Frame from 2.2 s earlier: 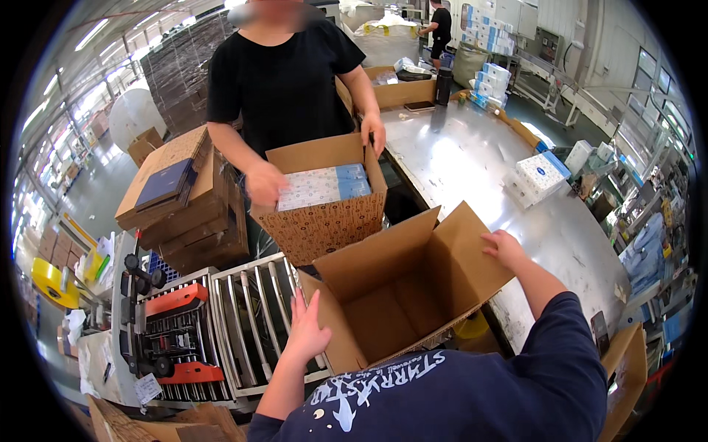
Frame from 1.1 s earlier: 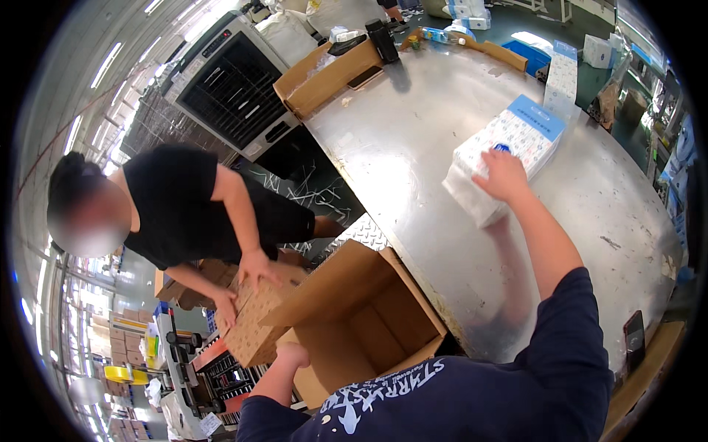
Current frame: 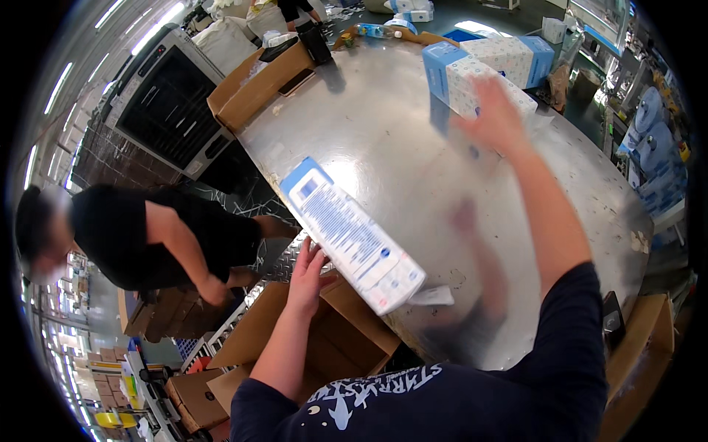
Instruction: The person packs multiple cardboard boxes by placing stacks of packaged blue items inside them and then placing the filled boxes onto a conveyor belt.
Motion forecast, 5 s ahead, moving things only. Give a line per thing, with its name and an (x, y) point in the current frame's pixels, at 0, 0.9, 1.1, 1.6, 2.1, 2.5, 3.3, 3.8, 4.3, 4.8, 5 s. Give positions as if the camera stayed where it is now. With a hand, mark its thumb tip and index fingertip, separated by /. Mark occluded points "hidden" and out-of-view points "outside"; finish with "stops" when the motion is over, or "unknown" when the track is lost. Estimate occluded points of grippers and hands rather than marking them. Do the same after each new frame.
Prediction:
blue and white tissue pack: (352, 234) (359, 201) (349, 198) (352, 194) (360, 205) (364, 204) (347, 300) (217, 375) (296, 369) (303, 344) (297, 348)
blue and white tissue pack: (476, 86) (405, 173) (398, 172) (402, 170) (407, 187) (413, 191) (420, 294) (279, 407) (317, 390) (329, 360) (320, 364)
blue and white tissue pack: (511, 60) (511, 60) (511, 60) (511, 60) (463, 115) (442, 135) (493, 354) outside (333, 404) (348, 372) (348, 372)
left hand: (324, 251)/(316, 238) (365, 218)/(335, 182) (398, 228)/(381, 182) (398, 223)/(385, 181) (392, 216)/(384, 177) (386, 200)/(376, 166) (363, 338)/(362, 286) (278, 407)/(267, 367) (296, 362)/(294, 344) (330, 368)/(321, 346) (307, 302)/(303, 291)
right hand: (461, 126)/(474, 87) (446, 213)/(433, 182) (440, 207)/(430, 182) (527, 112)/(543, 90) (526, 113)/(541, 93) (428, 142)/(435, 100) (513, 266)/(499, 252) (447, 327)/(439, 288) (384, 408)/(373, 385) (486, 215)/(487, 185) (494, 133)/(502, 98)

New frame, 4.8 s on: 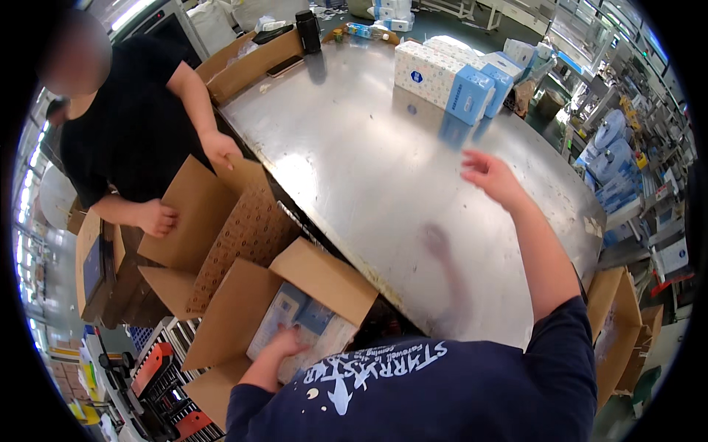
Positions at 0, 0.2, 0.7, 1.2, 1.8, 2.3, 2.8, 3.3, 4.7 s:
blue and white tissue pack: (304, 335) (300, 351) stops
blue and white tissue pack: (442, 81) (445, 75) (436, 84) (427, 128) (427, 128) (351, 149) (381, 228) (137, 292) (198, 323)
blue and white tissue pack: (473, 64) (473, 64) (473, 64) (437, 83) (430, 162) (400, 149) (435, 247) (235, 368) hidden
blue and white tissue pack: hidden (496, 64) (496, 64) (496, 64) (474, 143) (436, 108) (487, 237) outside hidden
left hand: (304, 346)/(293, 323) (289, 264)/(285, 254) (366, 209)/(355, 185) unknown
right hand: (465, 177)/(464, 155) (469, 119)/(477, 93) (450, 103)/(457, 77) (440, 101)/(450, 78) (492, 145)/(488, 146) (436, 136)/(431, 104) (485, 224)/(471, 219) (396, 380)/(363, 358) (517, 239)/(507, 227)

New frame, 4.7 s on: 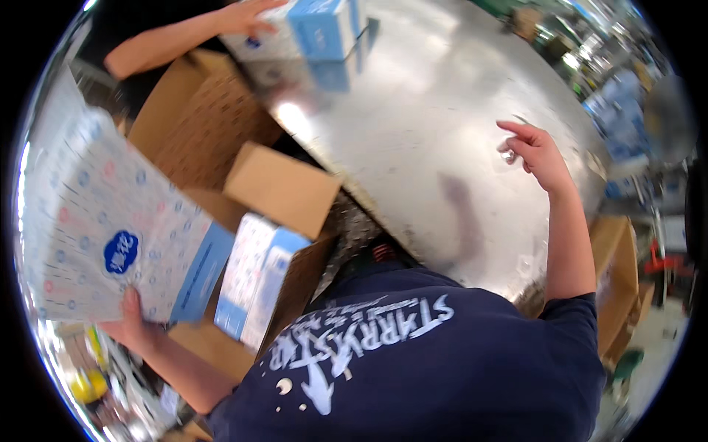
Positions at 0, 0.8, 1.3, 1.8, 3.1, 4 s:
patterned cardboard box: (260, 260) (208, 323) (198, 346) (216, 305) (140, 345) (147, 406)
blue and white tissue pack: (133, 232) (221, 268) (215, 279) hidden hidden hidden
blue and white tissue pack: hidden (255, 282) (245, 293) hidden hidden hidden
blue and white tissue pack: hidden (287, 302) (261, 324) hidden hidden hidden
left hand: (123, 297)/(86, 282) (243, 276)/(225, 250) (270, 366)/(249, 330) (241, 310)/(210, 302) (158, 330)/(143, 327) outside
right hand: (510, 142)/(498, 128) (295, 220)/(281, 199) (269, 268)/(250, 261) (186, 241)/(166, 239) (153, 326)/(144, 317) (311, 250)/(309, 244)

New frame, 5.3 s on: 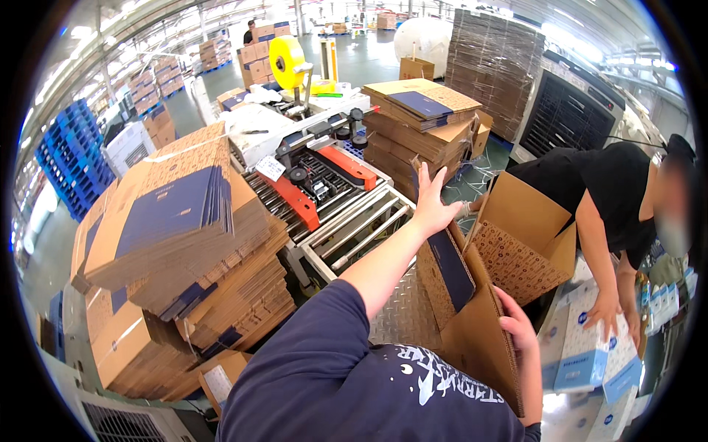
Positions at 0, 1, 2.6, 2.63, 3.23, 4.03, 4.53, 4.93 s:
patterned cardboard box: (470, 304) (439, 222) (442, 275) (449, 277) (394, 217) (395, 285) (456, 320) (443, 309)
left hand: (460, 205)/(445, 168) (415, 191)/(432, 164) (392, 254)/(394, 235) (393, 253)/(403, 244) (403, 263)/(423, 254) (350, 249)/(346, 228) (402, 297)/(417, 262) (400, 278)/(419, 251)
right hand: (501, 322)/(490, 287) (535, 259)/(533, 244) (491, 312)/(499, 291) (511, 309)/(517, 293) (521, 282)/(507, 270) (443, 326)/(451, 319) (599, 386)/(608, 386) (601, 401)/(608, 402)

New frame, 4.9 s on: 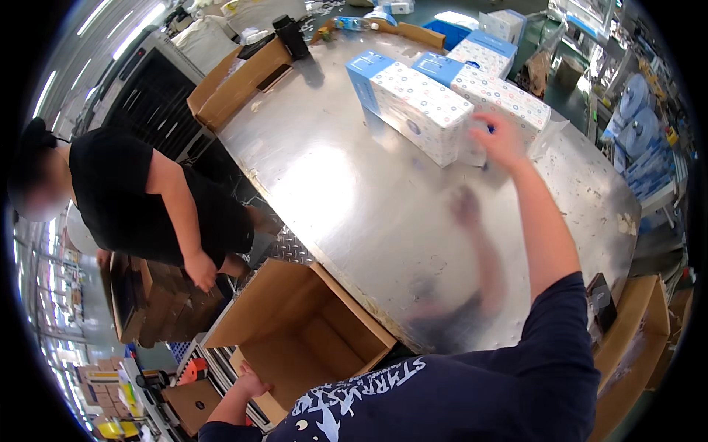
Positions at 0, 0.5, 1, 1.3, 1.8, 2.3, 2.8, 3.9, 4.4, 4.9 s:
patterned cardboard box: (304, 337) (298, 322) stops
blue and white tissue pack: (409, 105) (367, 120) (310, 124) (335, 135) (351, 239) (308, 235) (101, 306) (296, 330) stops
blue and white tissue pack: (485, 97) (420, 129) (353, 162) (372, 185) (410, 267) (399, 261) (277, 344) (321, 343) stops
blue and white tissue pack: (482, 55) (482, 55) (449, 109) (455, 131) (462, 222) (465, 353) hidden (341, 372) (339, 341) (339, 341)
blue and white tissue pack: hidden hidden hidden (451, 47) (451, 47) (451, 47) (451, 47) (451, 47) (451, 47) (413, 91)
left hand: (270, 387)/(244, 362) (341, 192)/(338, 164) (347, 153)/(325, 136) (367, 190)/(349, 178) (351, 287)/(337, 256) (328, 335)/(328, 289) (197, 410)/(185, 375) (380, 348)/(380, 340) (351, 335)/(350, 321) (331, 361)/(334, 352)
right hand: (476, 126)/(483, 107) (431, 148)/(423, 135) (440, 139)/(446, 115) (480, 138)/(491, 121) (484, 224)/(486, 178) (496, 328)/(484, 269) outside/(346, 418) (604, 307)/(607, 293) (418, 277)/(401, 257) (411, 95)/(409, 77)

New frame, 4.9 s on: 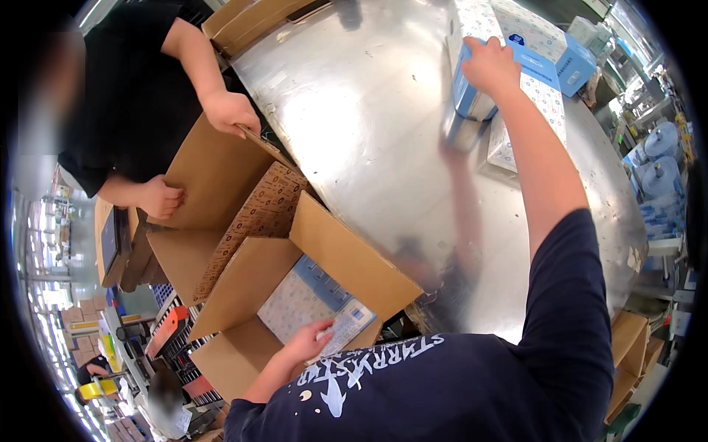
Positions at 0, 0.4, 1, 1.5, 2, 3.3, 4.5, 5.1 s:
patterned cardboard box: (299, 298) (299, 298) (299, 298) (299, 298) (299, 298) (274, 340) (272, 331) (269, 336)
blue and white tissue pack: (476, 61) (454, 180) (414, 172) (416, 142) (453, 211) (326, 318) (326, 318) hidden
blue and white tissue pack: (531, 116) (537, 115) (473, 134) (482, 126) (517, 243) (270, 360) (289, 337) hidden
blue and white tissue pack: (544, 42) (544, 42) (544, 42) (490, 61) (576, 225) (269, 285) (269, 285) hidden
left hand: (331, 334)/(334, 324) (356, 249)/(353, 212) (430, 190)/(376, 142) (443, 154)/(399, 112) (472, 253)/(457, 195) (248, 376)/(229, 357) (293, 392)/(291, 392) (278, 375)/(245, 345)
right hand: (473, 64)/(472, 45) (548, 133)/(557, 121) (522, 146)/(516, 102) (525, 104)/(540, 75) (561, 237)/(554, 217) (351, 370)/(348, 351) (285, 316)/(274, 303) (244, 319)/(229, 306)

